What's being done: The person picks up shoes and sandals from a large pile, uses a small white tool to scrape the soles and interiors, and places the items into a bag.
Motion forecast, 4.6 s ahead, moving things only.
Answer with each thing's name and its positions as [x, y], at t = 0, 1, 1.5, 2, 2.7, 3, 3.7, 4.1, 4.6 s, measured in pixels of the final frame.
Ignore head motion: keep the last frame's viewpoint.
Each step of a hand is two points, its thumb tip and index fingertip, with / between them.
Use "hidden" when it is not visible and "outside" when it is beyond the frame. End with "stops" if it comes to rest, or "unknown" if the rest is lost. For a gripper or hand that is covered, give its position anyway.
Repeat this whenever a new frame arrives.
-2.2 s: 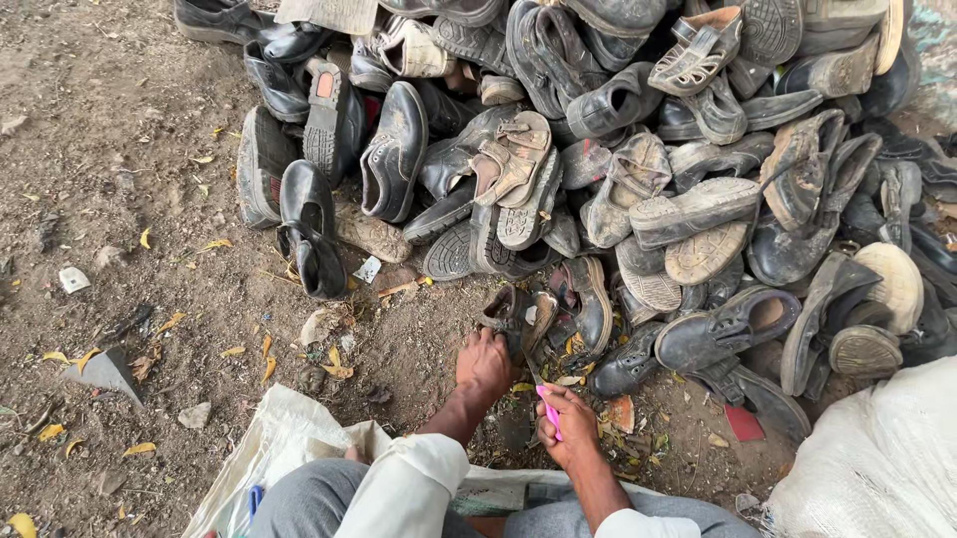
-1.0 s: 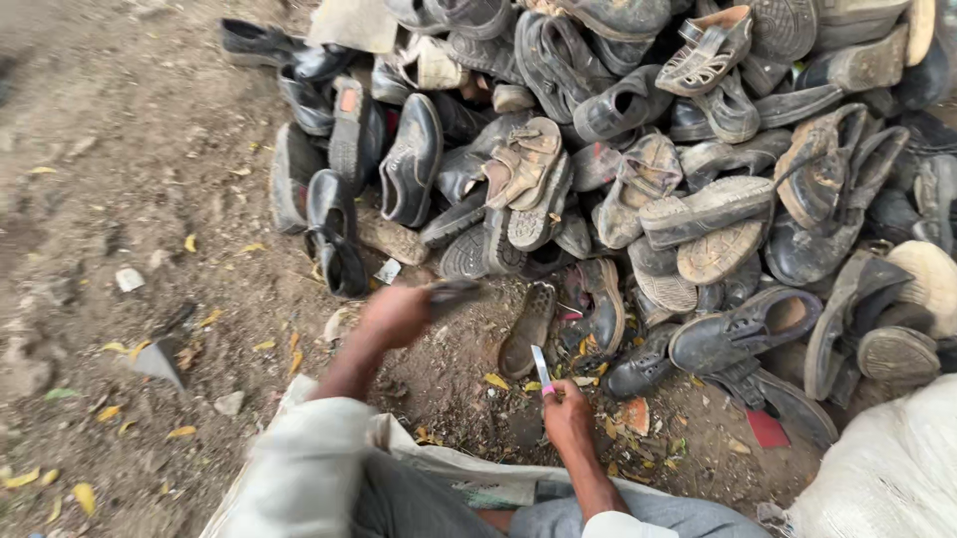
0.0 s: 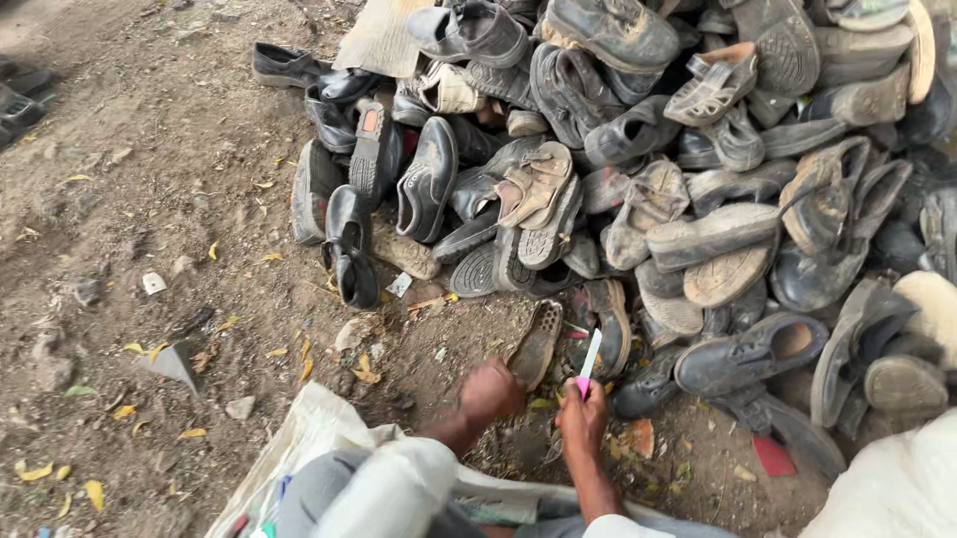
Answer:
pink-handled knife: [588, 368] [584, 361] [579, 364] [577, 364] [572, 362] [560, 371] [540, 389] [533, 370] [537, 376]
brown shoe sole: [535, 345] [12, 44] hidden hidden hidden hidden hidden hidden hidden
small black shoe with ribbed sole: [526, 272] [526, 272] [526, 272] [529, 265] [486, 355] [523, 340] [524, 337] stops
left hand: [518, 390]/[494, 375] [268, 214]/[274, 215] [521, 274]/[505, 277] [534, 283]/[510, 265] [451, 397]/[449, 360] [514, 393]/[503, 356] [516, 366]/[510, 360] stops
right hand: [571, 379]/[571, 383] [566, 376]/[565, 376] [562, 376]/[559, 381] [559, 376]/[558, 380] [557, 374]/[558, 380] [558, 385]/[557, 378] [545, 406]/[551, 390] [538, 378]/[543, 367] [547, 401]/[548, 390]

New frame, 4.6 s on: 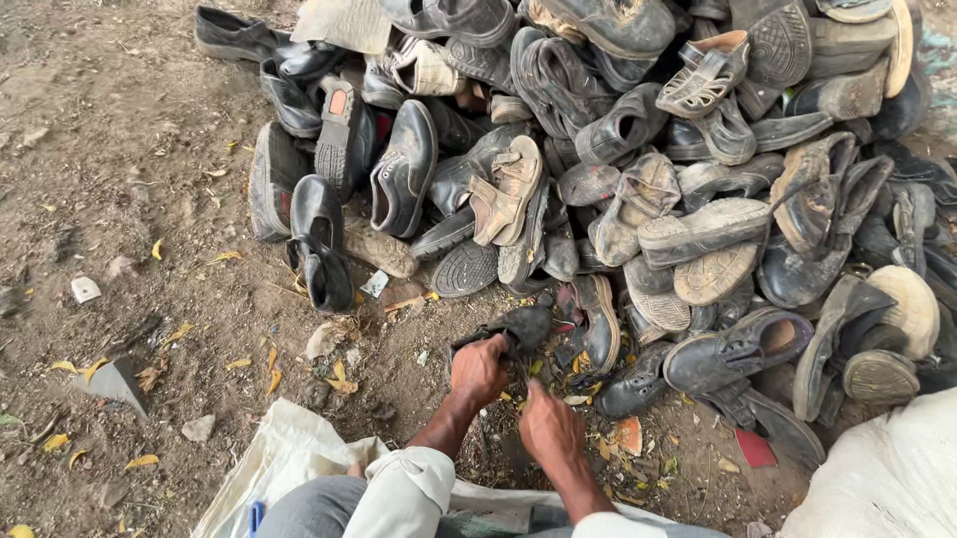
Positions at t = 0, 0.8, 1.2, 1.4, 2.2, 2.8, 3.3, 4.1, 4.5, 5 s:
pink-handled knife: [525, 374] [531, 383] [510, 365] [510, 368] [500, 392] [483, 407] [486, 402] [477, 401] [478, 408] [475, 414]
small black shoe with ribbed sole: [511, 330] [506, 322] [504, 324] [505, 324] [506, 322] [503, 323] [497, 327] stops
left hand: [505, 360]/[503, 355] [489, 345]/[491, 328] [493, 351]/[495, 339] [490, 346]/[498, 338] [494, 345]/[496, 339] [493, 343]/[492, 341] [490, 364]/[482, 372] [494, 362]/[497, 359] [500, 366]/[502, 357] [505, 355]/[502, 354]
right hand: [537, 399]/[536, 387] [536, 404]/[538, 390] [512, 364]/[510, 362] [515, 377]/[506, 372] [501, 403]/[493, 400] [485, 416]/[480, 415] [488, 400]/[484, 393] [480, 410]/[472, 403] [487, 416]/[477, 411] [473, 423]/[468, 432]

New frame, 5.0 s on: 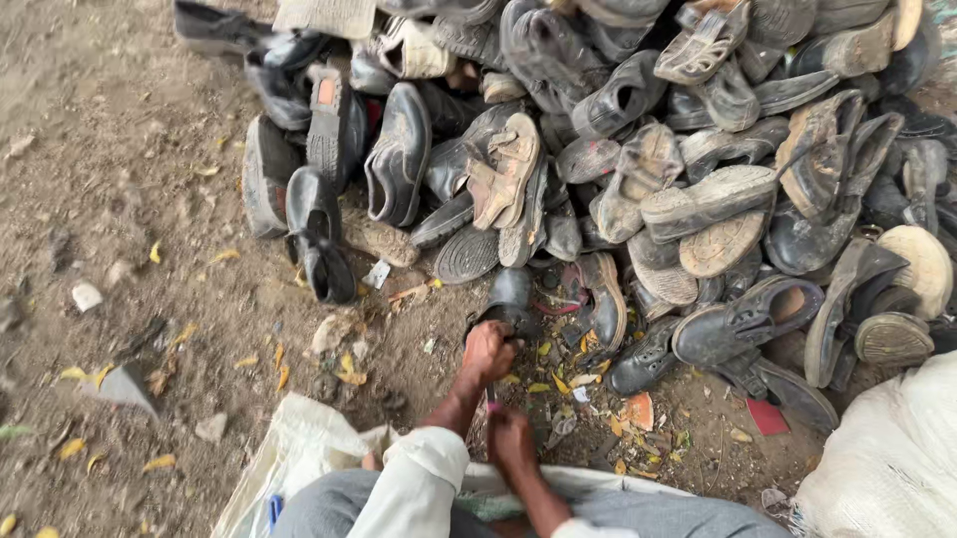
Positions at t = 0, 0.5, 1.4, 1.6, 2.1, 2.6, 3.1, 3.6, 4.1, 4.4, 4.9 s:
pink-handled knife: [492, 400] [491, 410] [529, 381] [532, 378] [526, 385] [500, 383] [515, 389] [514, 362] [517, 392] [509, 371] [501, 401]
small black shoe with ribbed sole: [505, 309] [508, 308] [469, 325] [470, 325] [477, 322] [474, 322] [476, 324] [473, 353] stops
left hand: [519, 341]/[516, 341] [522, 334]/[517, 330] [522, 358]/[519, 356] [530, 348]/[529, 339] [534, 346]/[527, 338] [533, 329]/[531, 322] [479, 348]/[488, 338] [511, 358]/[504, 357] [509, 347]/[503, 342] [509, 345]/[502, 337] [505, 336]/[501, 337]
right hand: [490, 410]/[486, 419] [479, 417]/[483, 415] [532, 391]/[528, 387] [536, 385]/[525, 383] [523, 388]/[517, 391] [503, 397]/[493, 400] [519, 404]/[513, 396] [521, 381]/[515, 385] [517, 402]/[518, 405] [512, 375]/[513, 372] [505, 406]/[501, 404]

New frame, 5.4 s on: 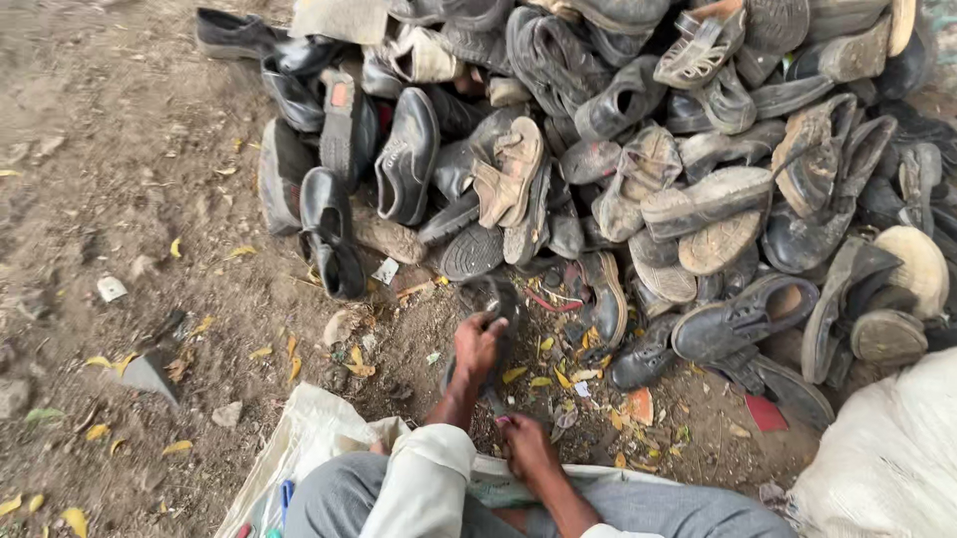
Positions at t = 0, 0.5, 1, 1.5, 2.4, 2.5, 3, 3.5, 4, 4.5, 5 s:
pink-handled knife: [499, 414] [511, 390] [526, 380] [519, 392] [553, 380] [531, 393] [521, 384] [516, 384] [503, 335] [494, 339] [488, 336]
small black shoe with ribbed sole: [478, 336] [499, 328] [513, 318] [509, 315] [504, 318] [505, 317] [500, 315] [503, 315] [495, 309] stops
left hand: [502, 323]/[499, 315] [509, 357]/[499, 343] [528, 347]/[519, 340] [530, 336]/[519, 340] [515, 332]/[496, 322] [500, 333]/[489, 315] [492, 337]/[484, 319] [473, 324]/[470, 325] [477, 321]/[475, 327] [473, 310]/[473, 318] [473, 315]/[471, 321]
right hand: [500, 425]/[496, 431] [511, 400]/[507, 404] [527, 383]/[518, 384] [521, 401]/[510, 404] [558, 406]/[555, 409] [536, 399]/[533, 398] [525, 398]/[524, 393] [525, 400]/[521, 399] [513, 348]/[508, 332] [504, 344]/[501, 329] [500, 343]/[492, 346]

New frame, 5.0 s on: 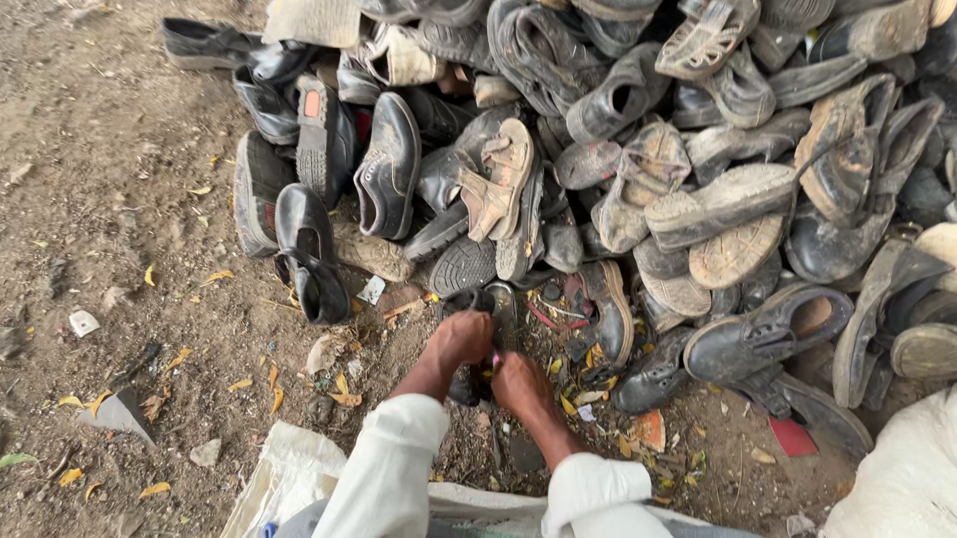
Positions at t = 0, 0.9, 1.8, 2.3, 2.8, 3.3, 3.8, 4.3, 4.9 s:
pink-handled knife: [495, 359] [491, 404] [482, 404] [506, 457] [526, 435] [514, 417] [510, 416] [550, 401] [557, 371]
small black shoe with ribbed sole: [496, 326] [505, 332] [505, 335] [514, 338] [503, 338] [514, 336] stops
black leather shoe upper: [465, 311] [465, 315] [460, 315] [463, 312] [418, 326] [439, 330] [439, 330] [439, 332] [422, 295]
left hand: [479, 335]/[477, 342] [473, 333]/[504, 315] [479, 329]/[506, 315] [507, 326]/[497, 344] [488, 385]/[472, 362] [503, 375]/[508, 378] [501, 366]/[506, 371] [456, 342]/[452, 343] [454, 321]/[451, 313]
right hand: [508, 367]/[500, 369] [500, 407]/[494, 400] [499, 411]/[488, 397] [516, 467]/[511, 451] [531, 457]/[534, 436] [511, 437]/[512, 419] [509, 431]/[513, 418] [535, 429]/[537, 424] [562, 379]/[562, 376]

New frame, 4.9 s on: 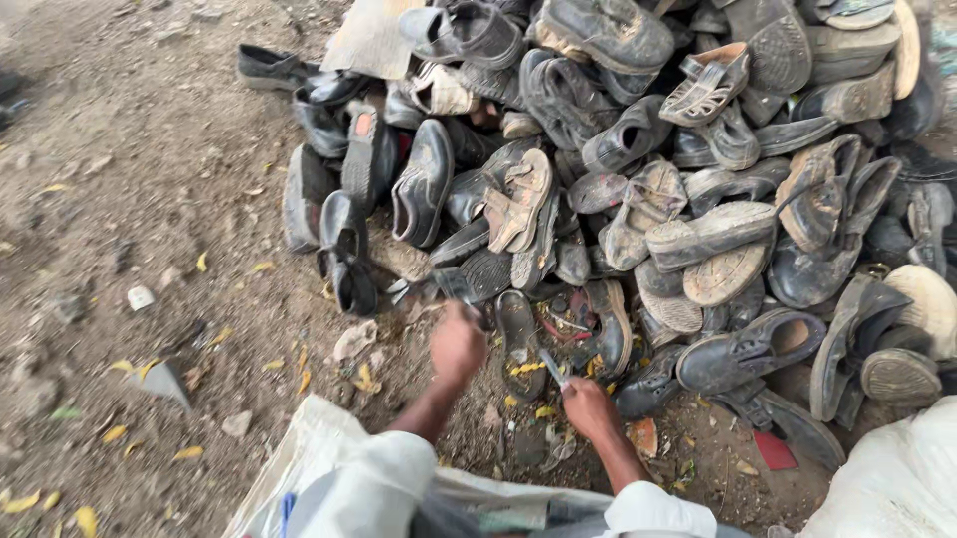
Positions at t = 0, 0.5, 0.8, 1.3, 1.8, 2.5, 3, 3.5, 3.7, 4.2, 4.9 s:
pink-handled knife: [556, 374] [555, 375] [554, 376] [543, 374] [550, 368] [591, 387] [546, 367] [543, 373] [548, 366] [535, 377] [531, 381]
small black shoe with ribbed sole: [519, 344] [518, 329] [513, 331] [518, 340] [518, 340] [523, 374] [75, 2] [35, 69] stops
dark insole: hidden [516, 321] [513, 323] [470, 311] hidden hidden hidden hidden hidden hidden hidden
black leather strap shoe: [347, 251] [347, 251] [347, 251] [347, 251] [347, 251] [347, 251] [346, 222] [362, 250] [420, 277] [483, 362] [510, 356]
left hand: [466, 319]/[463, 312] [541, 378]/[502, 326] [528, 366]/[503, 333] [459, 312]/[465, 299] outside [511, 361]/[509, 361] [359, 232]/[351, 231] [378, 277]/[369, 273] [423, 312]/[415, 312] [486, 376]/[481, 367] [511, 368]/[508, 358]
right hand: [561, 381]/[561, 379] [561, 380]/[552, 376] [558, 378]/[549, 375] [551, 386]/[549, 390] [529, 380]/[547, 377] [575, 401]/[574, 403] [537, 380]/[539, 384] [534, 386]/[538, 390] [542, 379]/[540, 379] [541, 388]/[540, 378] [534, 392]/[536, 381]

